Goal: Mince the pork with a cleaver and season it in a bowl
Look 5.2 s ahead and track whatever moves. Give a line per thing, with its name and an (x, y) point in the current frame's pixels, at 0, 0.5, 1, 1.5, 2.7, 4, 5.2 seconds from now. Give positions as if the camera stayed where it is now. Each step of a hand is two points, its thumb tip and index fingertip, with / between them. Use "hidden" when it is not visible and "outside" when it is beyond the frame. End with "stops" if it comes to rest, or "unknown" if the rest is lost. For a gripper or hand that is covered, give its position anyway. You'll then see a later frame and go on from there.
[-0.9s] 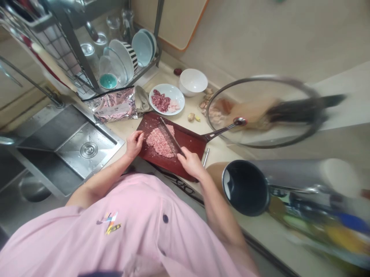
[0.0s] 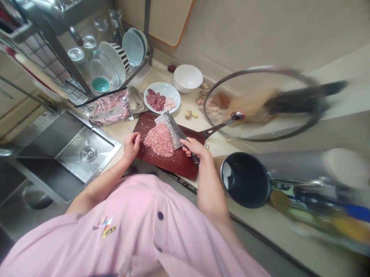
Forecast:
steel cleaver: (172, 132) (165, 139) (159, 141) (155, 137) (157, 140) (160, 139) (177, 144)
right hand: (178, 140)/(182, 142) (179, 152)/(181, 153) (169, 160)/(169, 153) (163, 158)/(164, 152) (165, 159)/(165, 153) (165, 158)/(166, 152) (176, 164)/(179, 163)

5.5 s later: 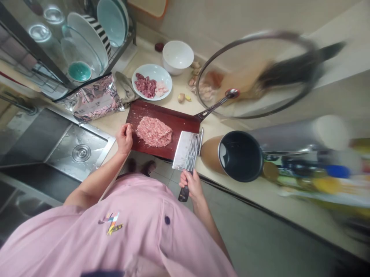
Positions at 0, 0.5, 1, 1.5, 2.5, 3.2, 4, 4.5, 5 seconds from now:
steel cleaver: (187, 152) (170, 131) (153, 128) (152, 128) (149, 125) (160, 123) (169, 123) (177, 122) (177, 122)
left hand: (129, 126)/(132, 127) (129, 128)/(133, 128) (127, 132)/(130, 131) (128, 129)/(131, 128) (128, 129)/(131, 128) (128, 129)/(131, 128) (147, 114)/(143, 114) (159, 140)/(161, 129) (151, 134)/(153, 121)
right hand: (182, 169)/(187, 171) (164, 150)/(167, 150) (162, 148)/(162, 144) (162, 145)/(162, 141) (160, 144)/(160, 136) (167, 140)/(167, 136) (174, 140)/(174, 137) (178, 142)/(180, 138) (178, 142)/(180, 138)

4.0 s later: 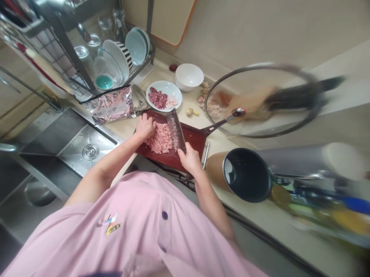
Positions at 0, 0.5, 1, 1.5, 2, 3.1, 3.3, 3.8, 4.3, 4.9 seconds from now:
steel cleaver: (176, 132) (184, 132) (184, 133) (179, 129) (168, 137) (165, 133) (162, 136) (157, 140) (170, 137) (176, 136)
left hand: (157, 122)/(153, 122) (165, 147)/(168, 136) (158, 140)/(162, 129) (159, 132)/(157, 134) (143, 133)/(143, 132) stops
right hand: (179, 149)/(180, 146) (183, 151)/(185, 148) (183, 151)/(186, 148) (181, 153)/(183, 149) (174, 156)/(174, 153) (171, 153)/(172, 149) (170, 154)/(171, 150) (168, 158)/(168, 153) (177, 153)/(178, 150) (181, 153)/(182, 149)

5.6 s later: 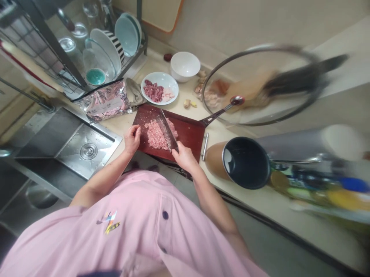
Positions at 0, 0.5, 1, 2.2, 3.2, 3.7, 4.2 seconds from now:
steel cleaver: (168, 132) (187, 158) hidden (163, 125) (190, 127) (181, 124) (160, 126)
left hand: (139, 129)/(140, 128) (138, 129)/(140, 128) (138, 129)/(139, 129) (143, 124)/(144, 119) (174, 111)/(170, 113) (160, 145)/(164, 136) (136, 129)/(138, 131)
right hand: (175, 149)/(175, 148) (182, 174)/(187, 178) unknown

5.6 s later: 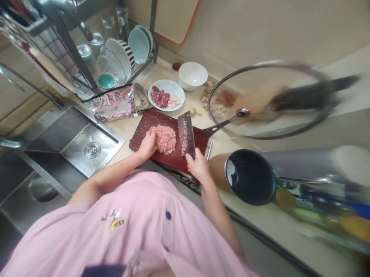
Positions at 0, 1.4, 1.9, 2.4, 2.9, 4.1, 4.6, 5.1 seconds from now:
steel cleaver: (186, 136) (189, 134) (172, 136) (165, 135) (160, 134) (178, 131) (191, 161) (169, 134)
pile of minced pork: (164, 139) (180, 129) (164, 134) (164, 134) (164, 134) (164, 134) (170, 139) (160, 134)
left hand: (155, 146)/(157, 131) (170, 141)/(174, 129) (150, 134)/(150, 135) (147, 133)/(148, 136) (144, 133)/(145, 138) (155, 119)/(159, 118) (176, 127)/(174, 128) (157, 142)/(157, 140)
right hand: (186, 154)/(187, 153) (185, 157)/(187, 158) (178, 154)/(178, 151) (173, 151)/(172, 145) (168, 152)/(167, 146) (179, 151)/(180, 150) (188, 177)/(192, 180) (174, 155)/(175, 153)

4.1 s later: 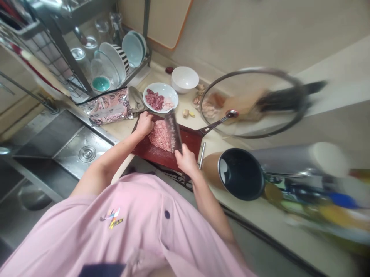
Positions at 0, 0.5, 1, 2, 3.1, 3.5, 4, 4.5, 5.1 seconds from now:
steel cleaver: (173, 133) (187, 162) (165, 136) (158, 133) (156, 133) (155, 132) (153, 136) (165, 131) (161, 134)
left hand: (150, 122)/(154, 121) (171, 129)/(169, 130) (153, 145)/(154, 143) (142, 138)/(143, 142) stops
right hand: (175, 152)/(175, 151) (185, 177)/(189, 180) (171, 156)/(171, 155) (163, 151)/(163, 141) (162, 150)/(162, 142) (163, 150)/(163, 142) (162, 153)/(161, 145) (172, 148)/(171, 146) (169, 150)/(168, 144)

